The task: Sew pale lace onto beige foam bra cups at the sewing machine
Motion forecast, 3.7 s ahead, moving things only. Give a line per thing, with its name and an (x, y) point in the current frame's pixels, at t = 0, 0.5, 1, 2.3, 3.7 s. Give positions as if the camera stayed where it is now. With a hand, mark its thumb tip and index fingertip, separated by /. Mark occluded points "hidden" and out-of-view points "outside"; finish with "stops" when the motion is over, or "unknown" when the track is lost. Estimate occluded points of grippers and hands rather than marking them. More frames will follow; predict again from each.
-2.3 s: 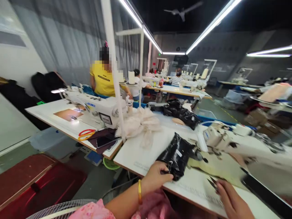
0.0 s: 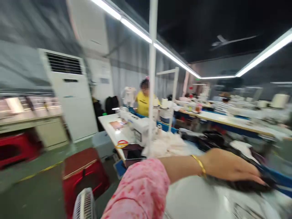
black plastic bag: (244, 181) (226, 186) (212, 190) outside hidden
stack of beige foam bra cups: hidden hidden hidden (210, 187) outside

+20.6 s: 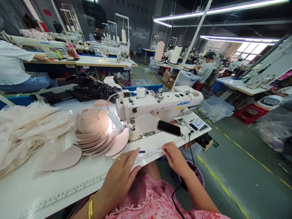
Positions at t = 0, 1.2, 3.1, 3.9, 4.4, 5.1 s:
beige foam bra cup: (119, 143) (119, 143) (119, 143) (114, 155) (109, 159) (115, 160)
beige foam bra cup: (64, 159) (64, 159) (64, 159) (64, 159) (64, 159) (56, 181)
white pen with blue tip: (151, 151) (152, 138) hidden hidden hidden hidden
left hand: (138, 165)/(140, 150) (135, 172)/(139, 166) (101, 175)/(105, 168) (104, 170)/(109, 164) (101, 171)/(105, 168) (47, 190)/(40, 189)
right hand: (164, 150)/(163, 151) (158, 142)/(158, 141) (142, 165)/(131, 160) unknown

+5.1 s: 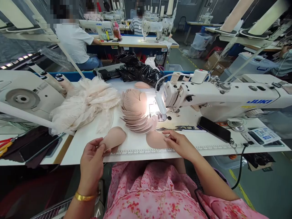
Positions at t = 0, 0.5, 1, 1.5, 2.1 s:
beige foam bra cup: (114, 139) (113, 135) (107, 139) (107, 139) hidden
left hand: (106, 142)/(101, 139) (126, 141)/(128, 135) (135, 131)/(137, 128) (128, 130)/(131, 133) (125, 128)/(127, 131)
right hand: (166, 138)/(163, 135) (161, 124)/(155, 119) (154, 125)/(151, 128) (152, 126)/(150, 128) (152, 126)/(150, 129)

